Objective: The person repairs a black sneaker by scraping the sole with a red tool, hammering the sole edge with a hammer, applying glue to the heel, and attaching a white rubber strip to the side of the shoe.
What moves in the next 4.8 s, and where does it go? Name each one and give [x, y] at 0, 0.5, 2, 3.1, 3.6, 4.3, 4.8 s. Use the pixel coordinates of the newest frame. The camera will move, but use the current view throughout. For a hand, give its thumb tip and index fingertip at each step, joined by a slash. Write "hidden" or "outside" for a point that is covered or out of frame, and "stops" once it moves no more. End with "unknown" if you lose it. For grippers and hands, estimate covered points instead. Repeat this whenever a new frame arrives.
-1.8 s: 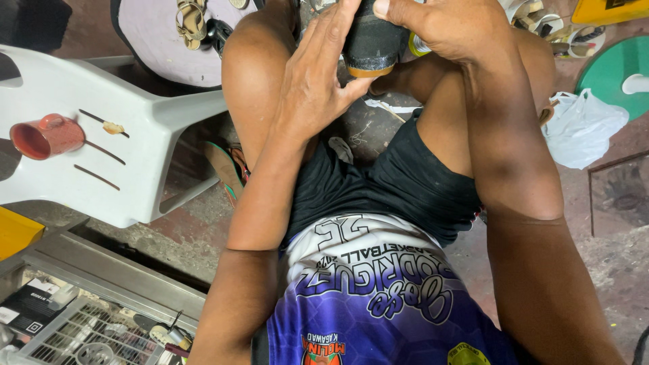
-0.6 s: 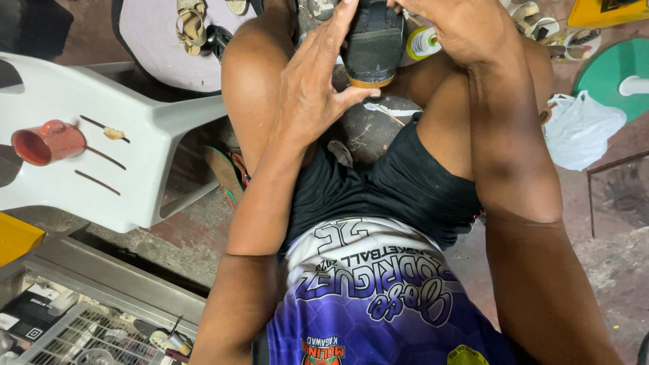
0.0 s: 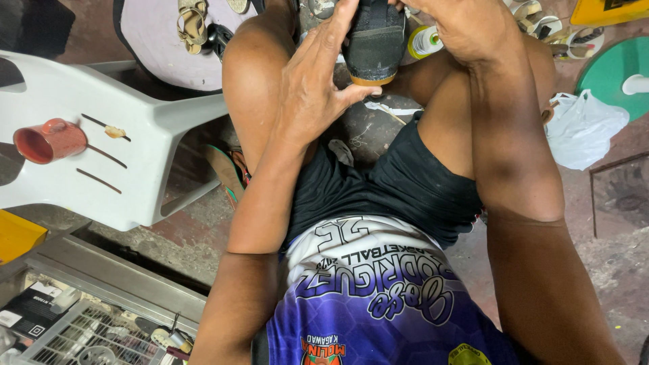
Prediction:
black sneaker: [375, 41] [380, 40] [359, 22] [376, 13] [379, 26] [371, 50] [373, 46]
thin wooden glue stick: hidden hidden hidden hidden [579, 96] [559, 114] [456, 71]
left hand: [376, 94]/outside [380, 93]/outside [353, 99]/[297, 13] [367, 85]/outside [373, 96]/[353, 1] [376, 108]/[349, 16] [376, 112]/[350, 16]
right hand: outside outside [460, 136]/[463, 135] [587, 17]/[609, 26] outside/[645, 78] [520, 108]/[534, 107] [420, 77]/[437, 66]

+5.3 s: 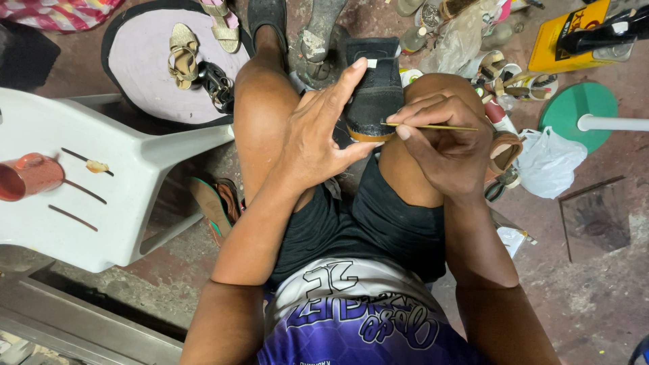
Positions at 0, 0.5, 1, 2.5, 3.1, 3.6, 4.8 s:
left hand: [378, 145]/[356, 61] [375, 144]/[355, 62] [377, 144]/[356, 64] [377, 142]/[353, 59] [379, 141]/[355, 59] [378, 141]/[355, 60] [366, 147]/[337, 67]
right hand: [399, 129]/[412, 125] [400, 126]/[409, 123] [401, 128]/[414, 124] [402, 122]/[412, 121] [403, 123]/[414, 122] [402, 125]/[409, 122] [450, 144]/[449, 140]

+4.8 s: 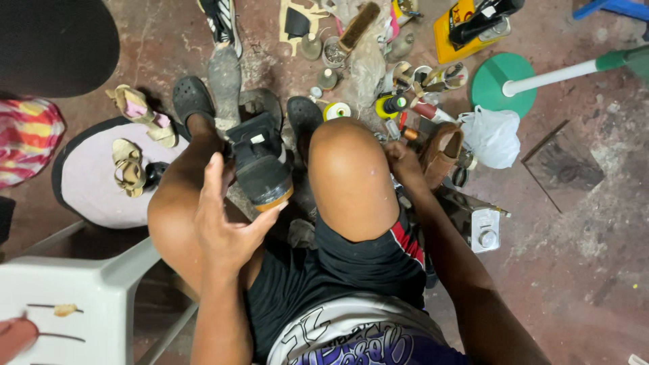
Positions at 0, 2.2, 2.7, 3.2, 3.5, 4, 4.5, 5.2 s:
black sneaker: [261, 162] [259, 159] [264, 177] [266, 180] [264, 176] [261, 176] [256, 178] [256, 180]
white rubber strip: hidden hidden hidden [581, 63] [434, 164] [351, 231] [335, 227] [318, 230]
left hand: [278, 204]/[212, 157] [267, 213]/[202, 162] [279, 212]/[213, 164] [283, 210]/[221, 160] [280, 211]/[232, 166] [286, 220]/[247, 186] [281, 224]/[228, 186] [281, 227]/[202, 205]

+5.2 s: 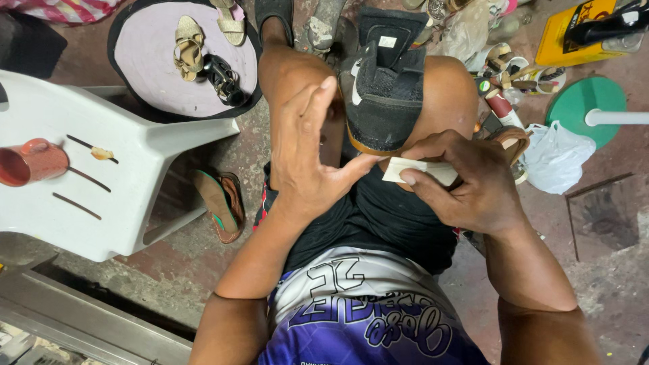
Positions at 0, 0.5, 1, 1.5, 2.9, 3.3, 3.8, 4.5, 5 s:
white rubber strip: [418, 170] [418, 167] [417, 165] [415, 164] [413, 158] [414, 157] stops
left hand: [378, 150]/[327, 80] [361, 174]/[320, 121] [368, 172]/[375, 169] [358, 167]/[364, 172] [373, 158]/[360, 86] [375, 159]/[359, 85] [375, 159]/[357, 86] [371, 158]/[358, 83] [370, 146]/[349, 74]
right hand: [403, 174]/[415, 155] [402, 170]/[418, 152] [399, 166]/[415, 151] [402, 166]/[415, 149] [395, 160]/[410, 145] [395, 159]/[410, 143] [394, 156]/[410, 140] [396, 148]/[413, 139] [396, 149]/[415, 139]

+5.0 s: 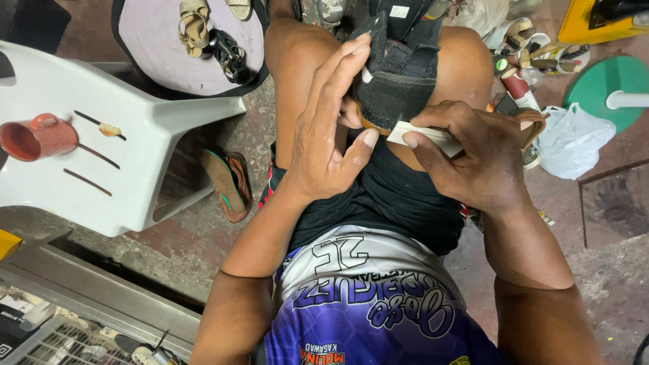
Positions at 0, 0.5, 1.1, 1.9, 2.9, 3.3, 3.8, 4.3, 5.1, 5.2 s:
black sneaker: [398, 63] [400, 62] [400, 63] [407, 60] [373, 96] [363, 101] [354, 105] [351, 115] stops
white rubber strip: [424, 137] [428, 135] [433, 137] [435, 136] [405, 172] [377, 184] stops
left hand: [377, 129]/[357, 52] [392, 137]/[361, 55] [393, 138]/[366, 51] [407, 122]/[395, 64] [348, 152]/[337, 125] [321, 159]/[311, 133] [312, 164]/[303, 140] [308, 174]/[300, 149] [317, 177]/[306, 145] [319, 176]/[307, 147]
right hand: [403, 133]/[424, 123] [405, 132]/[426, 122] [408, 129]/[429, 125] [427, 125]/[442, 120] [400, 174]/[406, 162] [383, 191]/[391, 180] [373, 184]/[379, 174] [371, 198]/[374, 186] [368, 193]/[375, 177] [370, 194]/[377, 177]

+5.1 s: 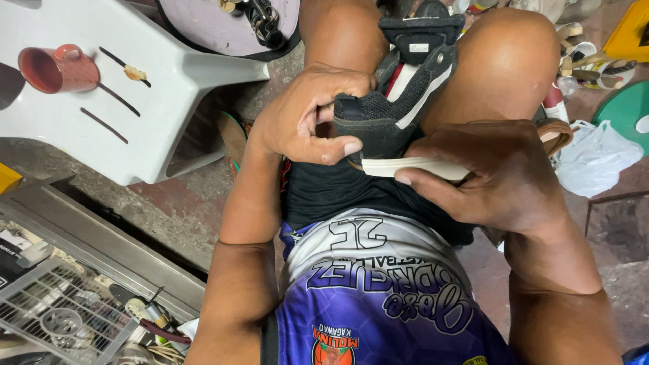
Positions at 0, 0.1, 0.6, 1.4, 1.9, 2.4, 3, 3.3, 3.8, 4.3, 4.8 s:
black sneaker: [400, 91] [399, 89] [400, 87] [407, 75] [415, 70] [414, 80] [413, 83] [413, 85] [417, 89] stops
white rubber strip: [416, 167] [416, 168] [413, 169] [447, 145] [471, 150] [484, 140] [486, 111] [478, 112] [486, 126] [488, 127] [475, 108]
left hand: [354, 148]/[346, 113] [356, 147]/[347, 115] [365, 155]/[352, 130] [372, 140]/[363, 125] [380, 137]/[371, 138] [388, 147]/[393, 138] [401, 157]/[396, 123] [409, 162]/[402, 132] [423, 165]/[417, 140] [429, 166]/[424, 144] [416, 149]/[420, 144]
right hand: [405, 173]/[416, 157] [406, 175]/[418, 158] [421, 190]/[441, 153] [450, 185]/[440, 173] [439, 155]/[461, 140] [434, 161]/[467, 113] [452, 139]/[481, 119] [443, 149]/[465, 124] [442, 149]/[461, 144] [439, 146]/[459, 149] [439, 151]/[453, 140]

